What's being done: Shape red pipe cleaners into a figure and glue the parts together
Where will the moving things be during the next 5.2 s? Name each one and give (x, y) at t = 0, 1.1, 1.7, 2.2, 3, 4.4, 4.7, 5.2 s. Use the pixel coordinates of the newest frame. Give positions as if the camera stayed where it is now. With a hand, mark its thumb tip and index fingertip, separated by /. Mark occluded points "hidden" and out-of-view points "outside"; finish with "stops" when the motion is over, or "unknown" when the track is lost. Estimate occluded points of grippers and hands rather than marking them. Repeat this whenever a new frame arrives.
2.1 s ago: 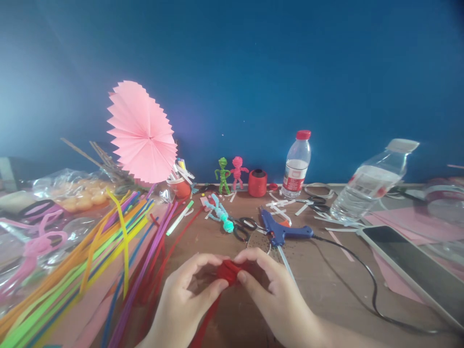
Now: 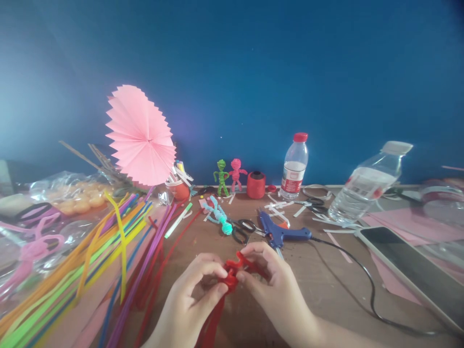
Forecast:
red coiled pipe cleaner figure: (230, 276) (232, 281) (232, 283) (226, 274) (219, 267) stops
blue hot glue gun: (275, 232) (275, 232) (275, 232) (274, 231) (286, 217) (275, 264) stops
left hand: (225, 282)/(227, 285) (226, 290)/(228, 291) (225, 293)/(227, 293) (217, 283)/(218, 282) (211, 272)/(213, 272) (214, 275)/(214, 277) stops
right hand: (239, 274)/(242, 258) (237, 280)/(246, 261) (238, 283)/(246, 263) (304, 242)/(277, 229) (289, 229)/(277, 227) (268, 283)/(264, 263) (268, 283)/(265, 269) (269, 284)/(266, 268)

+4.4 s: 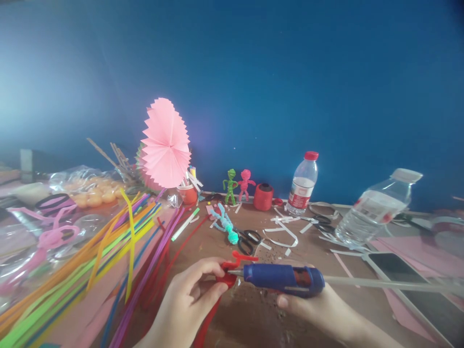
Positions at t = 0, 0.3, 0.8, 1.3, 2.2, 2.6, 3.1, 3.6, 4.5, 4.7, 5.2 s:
blue hot glue gun: (283, 278) (282, 279) (284, 280) (288, 277) (288, 277) (288, 281) (288, 281) (290, 280) (289, 271) (287, 261) (292, 249)
right hand: (277, 297)/(271, 276) (276, 297)/(272, 282) (278, 298)/(273, 282) (280, 297)/(272, 281) (281, 298)/(279, 293) (281, 300)/(273, 278) (280, 299)/(275, 275) (281, 300)/(276, 286) (279, 289)/(278, 285) (284, 270)/(282, 266) (316, 257)/(295, 244)

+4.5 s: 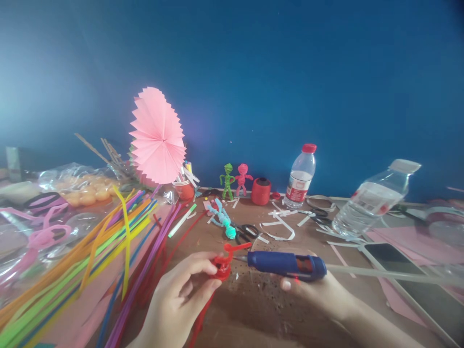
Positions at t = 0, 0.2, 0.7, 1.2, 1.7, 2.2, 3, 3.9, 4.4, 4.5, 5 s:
red coiled pipe cleaner figure: (221, 268) (221, 267) (224, 270) (230, 281) (232, 285) (229, 286) (226, 283) (225, 283) (224, 286) stops
blue hot glue gun: (286, 265) (285, 255) (289, 242) stops
left hand: (213, 279)/(215, 277) (212, 279)/(214, 277) (216, 279)/(218, 279) (219, 291)/(226, 292) (224, 293)/(228, 293) (224, 293)/(225, 289) (221, 289)/(224, 278) (216, 287)/(218, 281) (214, 293)/(215, 287) (215, 292)/(214, 285) (214, 290)/(209, 276)
right hand: (276, 282)/(276, 279) (281, 264)/(280, 259) (313, 250)/(292, 238) (251, 275)/(235, 269) (244, 269)/(227, 273) (247, 275)/(226, 282) (242, 273)/(228, 273) (241, 271)/(229, 270) (240, 280)/(231, 279) (241, 281)/(231, 278) (245, 283)/(229, 281)

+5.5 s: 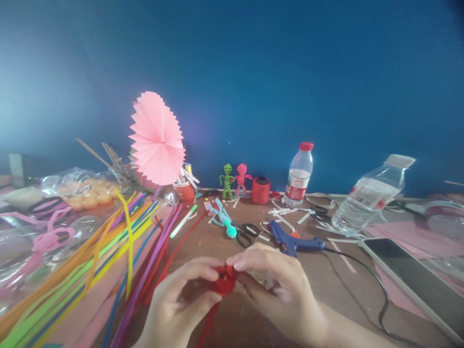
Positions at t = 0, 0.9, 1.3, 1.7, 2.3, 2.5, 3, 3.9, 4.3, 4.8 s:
red coiled pipe cleaner figure: (225, 280) (227, 286) (227, 286) (227, 286) (227, 280) (227, 279) (226, 277) (223, 277) (230, 285) (248, 288)
left hand: (218, 292)/(217, 283) (210, 300)/(221, 299) (212, 297)/(225, 297) (215, 296)/(227, 296) (213, 288)/(224, 286) (212, 289)/(224, 288) (211, 284)/(222, 285) (208, 285)/(220, 287) (227, 281)/(226, 283) (248, 277)/(242, 276)
right hand: (241, 273)/(234, 273) (240, 291)/(234, 280) (237, 283)/(233, 277) (235, 279)/(230, 275) (242, 270)/(230, 271) (241, 268)/(229, 271) (237, 274)/(226, 272) (243, 273)/(221, 268) (245, 278)/(233, 279) (255, 278)/(245, 282)

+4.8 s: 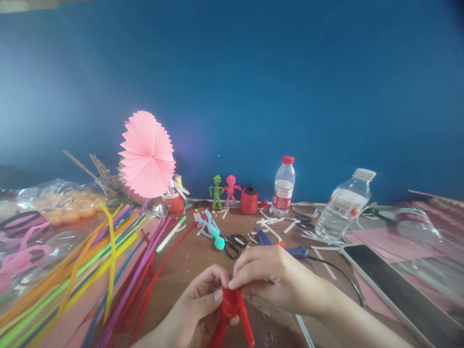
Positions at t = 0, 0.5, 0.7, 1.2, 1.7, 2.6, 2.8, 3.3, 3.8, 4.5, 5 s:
red coiled pipe cleaner figure: (230, 301) (226, 298) (226, 296) (222, 288) (222, 290) (224, 294) (224, 291) (226, 291) (225, 289) (230, 302) (231, 307)
left hand: (230, 290)/(226, 289) (226, 293)/(221, 289) (224, 293)/(220, 283) (220, 283)/(221, 268) (221, 293)/(221, 281) (221, 301)/(222, 291) (221, 290)/(222, 280) (220, 285)/(225, 285) (227, 292)/(227, 280) (232, 302)/(227, 290) (236, 306)/(232, 295)
right hand: (237, 290)/(227, 294) (233, 286)/(228, 289) (233, 287)/(230, 290) (235, 282)/(226, 287) (238, 285)/(229, 292) (235, 292)/(232, 294) (233, 292)/(232, 291) (231, 285)/(231, 284) (231, 281)/(231, 281) (236, 289)/(223, 286) (230, 297)/(223, 301)

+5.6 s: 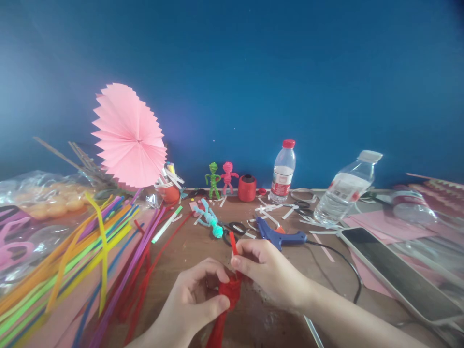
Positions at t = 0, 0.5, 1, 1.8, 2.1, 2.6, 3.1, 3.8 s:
red coiled pipe cleaner figure: (230, 289) (226, 284) (225, 282) (229, 287) (231, 290) (231, 287) (228, 279) (227, 278)
left hand: (232, 296)/(227, 287) (227, 289)/(225, 281) (224, 287)/(222, 279) (226, 297)/(225, 293) (227, 301)/(231, 297) (223, 297)/(228, 298) (217, 290)/(228, 293) (222, 290)/(233, 291)
right hand: (231, 260)/(242, 272) (229, 271)/(238, 267) (231, 283)/(240, 269) (236, 283)/(239, 268) (237, 288)/(239, 268) (232, 279)/(237, 271) (232, 270)/(235, 267) (237, 275)/(216, 269)

